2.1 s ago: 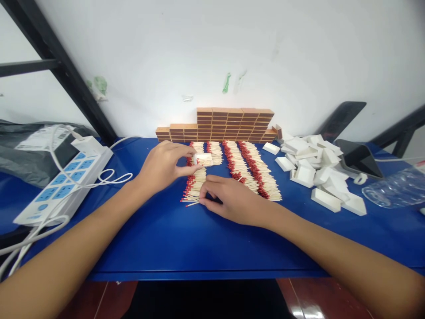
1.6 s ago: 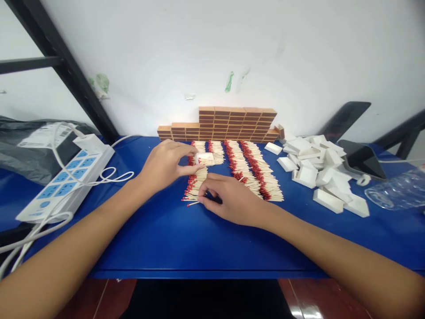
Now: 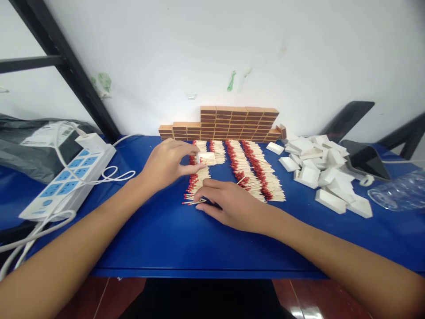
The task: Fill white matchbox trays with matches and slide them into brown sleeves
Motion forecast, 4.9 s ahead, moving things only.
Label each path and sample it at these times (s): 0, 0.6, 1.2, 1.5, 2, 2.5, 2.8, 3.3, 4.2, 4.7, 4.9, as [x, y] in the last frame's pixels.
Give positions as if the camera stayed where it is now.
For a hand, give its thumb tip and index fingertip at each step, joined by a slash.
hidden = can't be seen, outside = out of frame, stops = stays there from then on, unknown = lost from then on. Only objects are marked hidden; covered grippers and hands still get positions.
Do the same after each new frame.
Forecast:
white matchbox tray: [207, 159] [206, 159] [205, 160] [206, 161] [213, 168] stops
small bunch of red-tipped matches: [192, 203] [190, 204] [194, 210] [197, 198] [213, 168] [215, 173] [215, 172] [216, 172] hidden hidden hidden
left hand: [203, 165]/[199, 156] [202, 165]/[199, 156] [202, 165]/[197, 157] [202, 167]/[198, 157] [211, 174]/[206, 163] [214, 178]/[208, 167] [213, 178]/[208, 166] [213, 178]/[208, 166] [213, 175]/[209, 165] stops
right hand: [200, 205]/[198, 206] [193, 203]/[194, 204] [193, 210]/[199, 209] [203, 193]/[205, 194] [217, 167]/[217, 167] [218, 171]/[219, 172] [217, 171]/[220, 171] [215, 173]/[221, 173] [216, 168]/[220, 169] [221, 164]/[222, 164] [219, 170]/[217, 170]

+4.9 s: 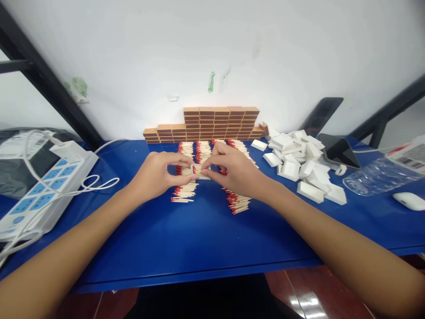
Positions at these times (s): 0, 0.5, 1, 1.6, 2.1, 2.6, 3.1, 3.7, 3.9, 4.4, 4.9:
white matchbox tray: [201, 171] [201, 173] [195, 164] [193, 163] [196, 167] [192, 161] [193, 162] [193, 164] [192, 164] [198, 167] [192, 161]
small bunch of red-tipped matches: hidden hidden [181, 200] [178, 206] [197, 166] hidden hidden hidden hidden hidden hidden
small bunch of red-tipped matches: hidden hidden hidden hidden hidden [183, 199] [181, 203] [179, 207] [184, 197] [199, 167] hidden
left hand: [196, 177]/[194, 168] [197, 178]/[194, 168] [191, 170]/[187, 161] [190, 168]/[185, 159] [194, 174]/[189, 164] [190, 167]/[185, 159] [189, 167]/[185, 159] [189, 169]/[185, 161] [189, 170]/[185, 162] [195, 175]/[190, 164] [188, 167]/[183, 159]
right hand: [204, 171]/[202, 172] [206, 170]/[207, 171] [198, 179]/[201, 182] [185, 204]/[187, 206] [207, 164]/[210, 166] [196, 190]/[198, 191] [189, 200]/[189, 201] [187, 203]/[189, 204] [193, 190]/[194, 192] [206, 168]/[206, 168] [193, 196]/[193, 197]

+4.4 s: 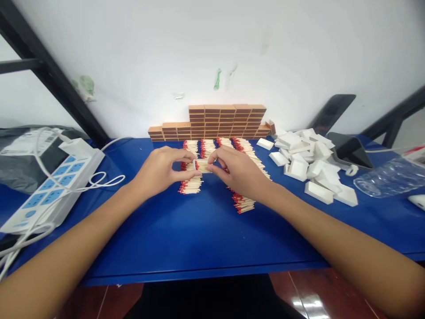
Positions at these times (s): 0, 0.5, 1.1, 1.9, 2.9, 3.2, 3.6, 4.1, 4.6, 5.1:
white matchbox tray: [203, 166] [197, 159] [196, 159] [202, 166] [197, 159] [197, 160] [198, 160] [197, 161] [203, 168] [199, 160]
small bunch of red-tipped matches: hidden [188, 196] [189, 200] [202, 165] hidden hidden hidden hidden hidden hidden
small bunch of red-tipped matches: hidden hidden hidden hidden [192, 201] [192, 203] [192, 204] [193, 206] [203, 167] hidden
left hand: [200, 173]/[195, 162] [193, 165]/[188, 157] [193, 165]/[188, 157] [200, 171]/[193, 162] [193, 166]/[189, 158] [194, 167]/[189, 158] [194, 167]/[189, 158] [194, 167]/[189, 158] [199, 174]/[194, 163] [194, 167]/[189, 157]
right hand: [211, 166]/[211, 166] [198, 194]/[198, 195] [199, 197]/[199, 199] [212, 163]/[214, 165] [201, 194]/[201, 196] [204, 197]/[203, 200] [204, 199]/[201, 203] [204, 200]/[203, 203] [211, 168]/[213, 171] [202, 197]/[200, 199]

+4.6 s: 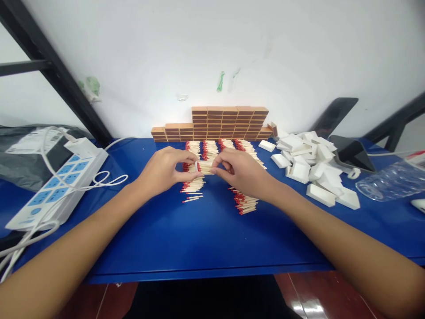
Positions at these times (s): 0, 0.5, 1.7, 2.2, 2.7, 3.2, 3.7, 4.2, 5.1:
white matchbox tray: [205, 167] [202, 159] [201, 161] [201, 162] [207, 168] [201, 160] stops
small bunch of red-tipped matches: [192, 198] [191, 199] [190, 203] [191, 203] [207, 166] hidden hidden hidden hidden
small bunch of red-tipped matches: hidden hidden hidden hidden hidden [192, 193] [190, 196] [187, 196] [183, 199]
left hand: [202, 173]/[197, 163] [197, 167]/[192, 157] [198, 168]/[192, 158] [198, 167]/[192, 159] [204, 174]/[198, 162] [197, 166]/[192, 157] stops
right hand: [214, 168]/[215, 171] [204, 197]/[202, 199] [199, 201]/[201, 202] [200, 196]/[203, 198] [214, 165]/[216, 167] [204, 192]/[204, 195] [198, 193]/[199, 194] [198, 194]/[199, 195] [192, 195]/[193, 198]

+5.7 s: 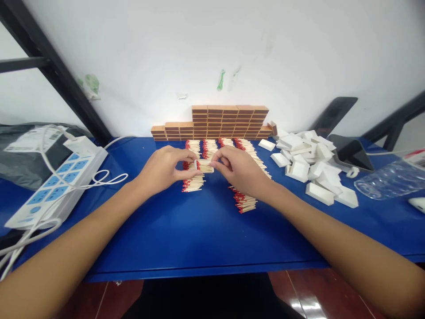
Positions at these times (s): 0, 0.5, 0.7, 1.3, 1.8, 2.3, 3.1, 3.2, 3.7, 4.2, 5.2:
white matchbox tray: [205, 167] [201, 159] [201, 159] [201, 159] [201, 160] [206, 167] [201, 159] [201, 159] [200, 161] [205, 165] [202, 163]
small bunch of red-tipped matches: hidden hidden [190, 191] [188, 194] [190, 192] [207, 165] hidden hidden hidden hidden hidden
small bunch of red-tipped matches: hidden hidden hidden hidden hidden hidden [191, 189] [191, 191] [196, 185] [207, 163] [203, 163]
left hand: [202, 172]/[196, 163] [198, 166]/[192, 158] [197, 165]/[192, 157] [197, 166]/[192, 157] [197, 166]/[191, 158] [204, 173]/[198, 163] [196, 164]/[191, 157] [197, 165]/[191, 157] [197, 167]/[192, 159] [202, 171]/[196, 163] [199, 169]/[193, 161]
right hand: [213, 163]/[214, 166] [205, 179]/[205, 181] [202, 190]/[199, 194] [197, 191]/[198, 193] [200, 188]/[201, 191] [213, 163]/[215, 165] [201, 189]/[199, 192] [201, 190]/[200, 193] [205, 180]/[206, 183] [214, 161]/[214, 164] [211, 171]/[212, 172]

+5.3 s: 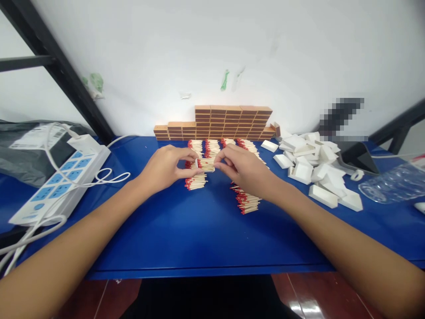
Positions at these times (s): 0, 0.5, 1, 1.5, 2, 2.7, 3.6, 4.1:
white matchbox tray: [206, 165] [208, 167] [202, 157] [202, 160] [208, 167] [204, 158] [203, 160] [206, 163]
small bunch of red-tipped matches: hidden hidden [195, 186] [197, 186] [209, 165] hidden hidden hidden
small bunch of red-tipped matches: hidden hidden hidden hidden hidden [196, 188] [203, 192] [209, 163]
left hand: [203, 171]/[198, 162] [204, 173]/[200, 163] [199, 162]/[193, 155] [198, 165]/[193, 158] [206, 173]/[200, 162] [199, 164]/[194, 156] [200, 165]/[193, 159] [202, 170]/[196, 159]
right hand: [216, 166]/[216, 167] [216, 170]/[216, 171] [204, 187]/[203, 188] [206, 183]/[208, 186] [217, 164]/[218, 165] [206, 187]/[204, 189] [209, 186]/[212, 189] [219, 164]/[219, 166]

